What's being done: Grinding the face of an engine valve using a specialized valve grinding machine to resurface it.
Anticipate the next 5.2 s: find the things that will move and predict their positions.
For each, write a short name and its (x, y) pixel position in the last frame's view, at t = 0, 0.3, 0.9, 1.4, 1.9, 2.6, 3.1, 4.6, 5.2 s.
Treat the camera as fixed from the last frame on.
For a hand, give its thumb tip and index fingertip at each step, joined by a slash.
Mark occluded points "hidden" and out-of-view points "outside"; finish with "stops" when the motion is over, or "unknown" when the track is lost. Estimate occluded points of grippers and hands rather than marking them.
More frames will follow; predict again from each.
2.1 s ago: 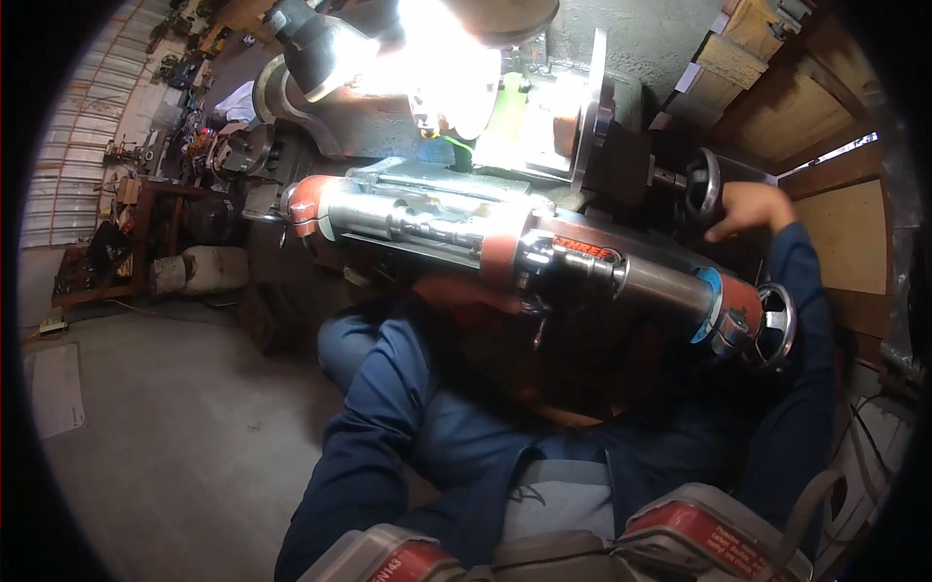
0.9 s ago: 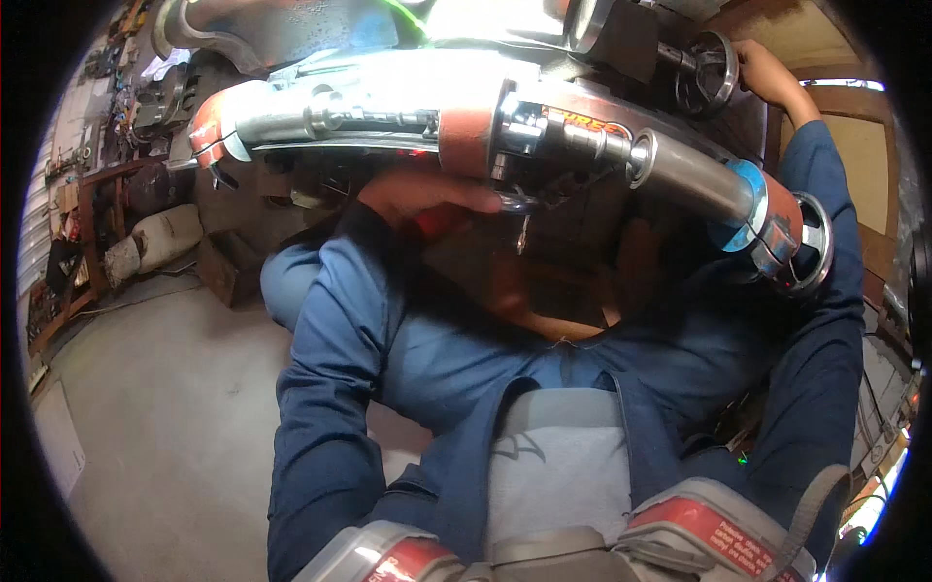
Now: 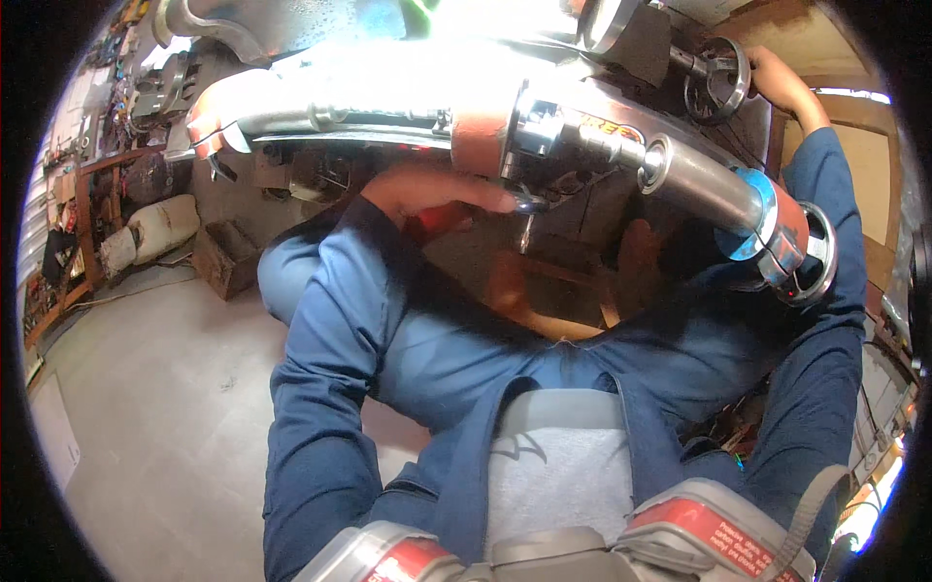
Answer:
left hand: (509, 209)/(512, 154) (508, 208)/(510, 160) (509, 202)/(510, 174) (510, 202)/(510, 179) (513, 203)/(533, 166) unknown
right hand: (744, 72)/(728, 63) (744, 75)/(728, 63) (738, 71)/(726, 67) (743, 65)/(737, 67) (717, 118)/(713, 117) (746, 83)/(750, 92) (734, 120)/(732, 122) (736, 60)/(732, 65) (747, 92)/(755, 105)

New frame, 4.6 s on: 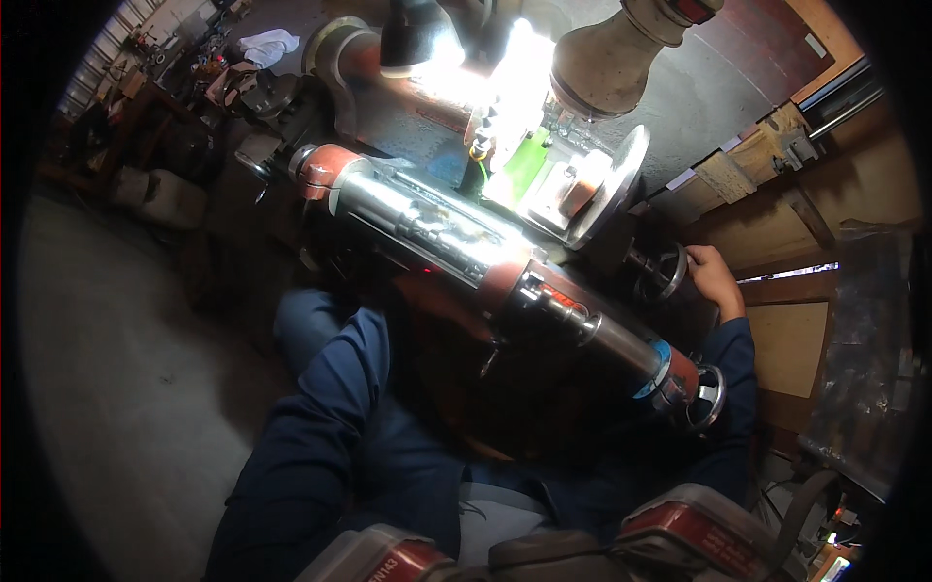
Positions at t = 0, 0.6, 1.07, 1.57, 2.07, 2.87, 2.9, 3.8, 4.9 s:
left hand: (484, 340)/(492, 323) (490, 339)/(501, 318) (487, 338)/(504, 316) (483, 339)/(514, 317) (481, 335)/(505, 322) (483, 336)/(505, 315) (484, 335)/(504, 313) (495, 341)/(494, 311) (485, 332)/(498, 296)
right hand: (686, 259)/(682, 263) (684, 285)/(689, 294) (668, 307)/(672, 311) (651, 308)/(641, 293) (656, 297)/(651, 282) (687, 261)/(684, 266) (688, 262)/(686, 269) (656, 315)/(651, 297) (674, 269)/(667, 259)

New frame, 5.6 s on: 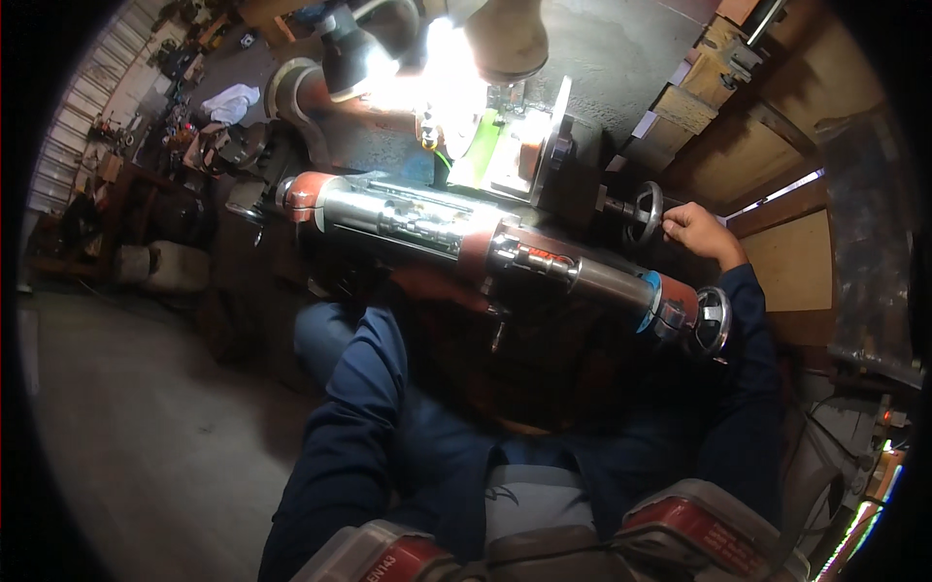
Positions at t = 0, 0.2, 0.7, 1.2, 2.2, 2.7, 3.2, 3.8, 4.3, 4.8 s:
small chrome crank wheel: (498, 314) (498, 314) (493, 300) (485, 303) (483, 295) (470, 290) (472, 286) (474, 280) (485, 328) (485, 328)
left hand: (481, 307)/(491, 279) (480, 302)/(477, 272) (492, 288)/(477, 281) (468, 279)/(464, 273) (510, 334)/(510, 330) (478, 316)/(478, 316) (464, 295)/(463, 296) (420, 260)/(424, 261) (352, 302)/(353, 295) (568, 446)/(583, 407)
right hand: (665, 226)/(667, 236) (649, 249)/(649, 252) (639, 223)/(638, 220) (658, 199)/(657, 191) (656, 226)/(651, 215) (712, 323)/(720, 312) (687, 291)/(699, 288) (690, 320)/(698, 317) (737, 354)/(731, 357) (819, 434)/(820, 437)

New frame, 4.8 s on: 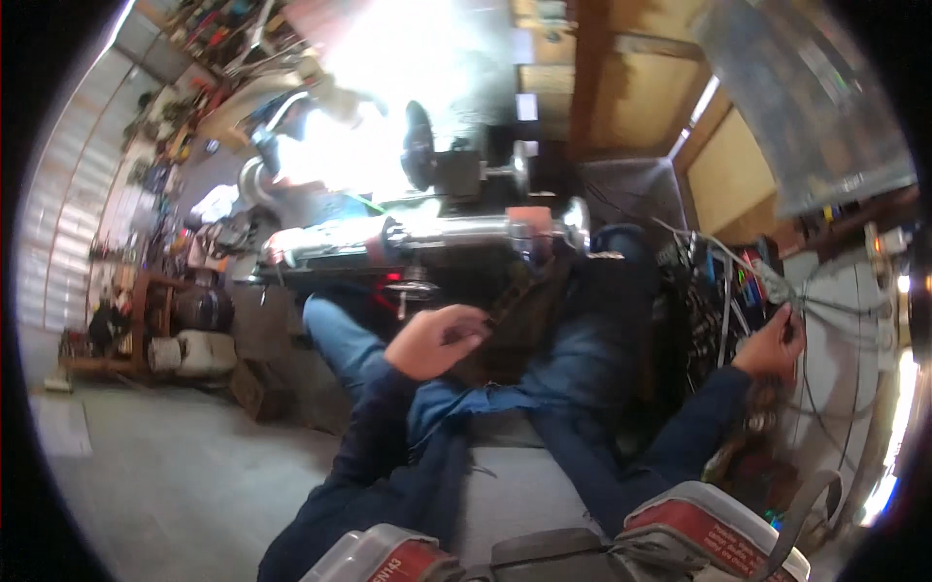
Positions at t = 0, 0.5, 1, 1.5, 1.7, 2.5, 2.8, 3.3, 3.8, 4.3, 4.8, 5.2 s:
grey-white cloth rag: (779, 303) (519, 243) (389, 195) (431, 166) (438, 168) (438, 183) (439, 182) (431, 179) (429, 178) (428, 177) (432, 177) (440, 188)
large round metal disc: (418, 145) (418, 145) (418, 145) (418, 145) (462, 148) (453, 154) (456, 154) (445, 152) stops
left hand: (475, 346)/(481, 317) (508, 222)/(514, 212) (378, 183)/(387, 178) (436, 170)/(442, 164) (440, 180)/(442, 169) (424, 187)/(443, 173) (430, 186)/(447, 171) (431, 180)/(440, 172) (430, 181)/(437, 168) (427, 180)/(436, 167) (428, 180)/(439, 169) (443, 189)/(452, 188)
right hand: (786, 304)/(792, 308) (550, 240)/(556, 225) (483, 177)/(488, 162) (471, 127)/(471, 124) (472, 132)/(470, 138) (463, 177)/(461, 125) (460, 160)/(467, 143) (459, 137)/(454, 149) (462, 137)/(456, 154) (460, 130)/(454, 153) (458, 134)/(452, 154) (455, 164)/(463, 135)

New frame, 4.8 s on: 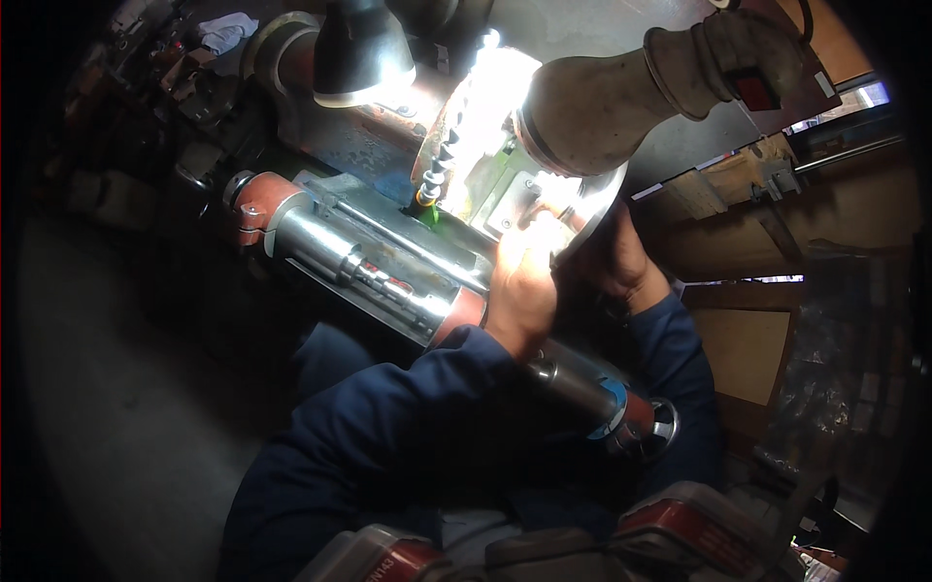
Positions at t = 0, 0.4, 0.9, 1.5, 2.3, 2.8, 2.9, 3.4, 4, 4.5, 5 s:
grey-white cloth rag: (546, 233) (528, 235) (523, 230) (561, 289) (841, 499) (727, 286) (738, 326) (706, 241) (589, 190) (619, 173) (613, 185)
left hand: (543, 240)/(558, 223) (536, 246)/(542, 246) (523, 241)/(536, 247) (534, 277)/(554, 237) (537, 230)/(548, 212) (568, 245)/(555, 201) (587, 264)/(575, 215) (594, 258)/(581, 203) (549, 253)/(562, 224) (572, 253)/(565, 232) (562, 253)/(557, 221)
right hand: (618, 198)/(563, 189) (576, 225)/(595, 178) (584, 214)/(591, 180) (628, 229)/(632, 177) (866, 463)/(868, 467) (756, 296)/(755, 291) (787, 326)/(779, 316) (735, 244)/(741, 215) (600, 205)/(591, 185) (629, 184)/(624, 143) (626, 174)/(619, 135)

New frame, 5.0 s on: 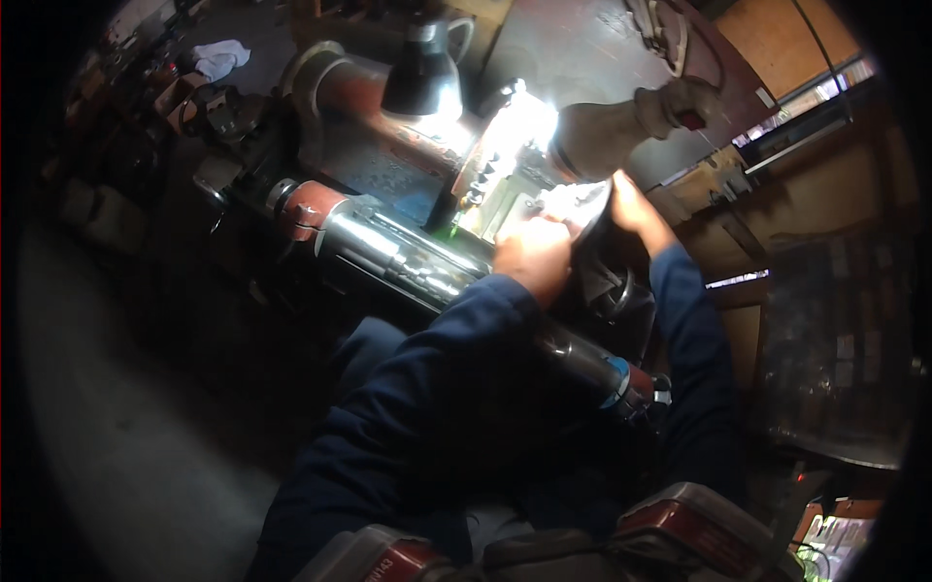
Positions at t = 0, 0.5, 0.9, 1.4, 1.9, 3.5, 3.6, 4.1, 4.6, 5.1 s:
grey-white cloth rag: (596, 204) (591, 268) (589, 270) (595, 173) (589, 193) (596, 170) (586, 187) (570, 266) (756, 349) (518, 314)
large round metal disc: (587, 218) (581, 216) (570, 214) (570, 208) (573, 219) (568, 211) (561, 222) (557, 211) (587, 234) (587, 234)
left hand: (562, 259)/(556, 233) (557, 271)/(546, 241) (565, 260)/(548, 247) (555, 267)/(546, 239) (567, 259)/(552, 240) (563, 261)/(544, 243) (570, 256)/(548, 239) (545, 265)/(528, 250) (554, 246)/(539, 257) (486, 235)/(503, 230)
right hand: (606, 194)/(599, 161) (608, 182)/(604, 153) (600, 185)/(593, 149) (594, 190)/(593, 157) (592, 209)/(586, 187) (596, 183)/(591, 157) (589, 209)/(583, 196) (570, 191)/(565, 189) (774, 332)/(769, 311) (510, 341)/(520, 313)

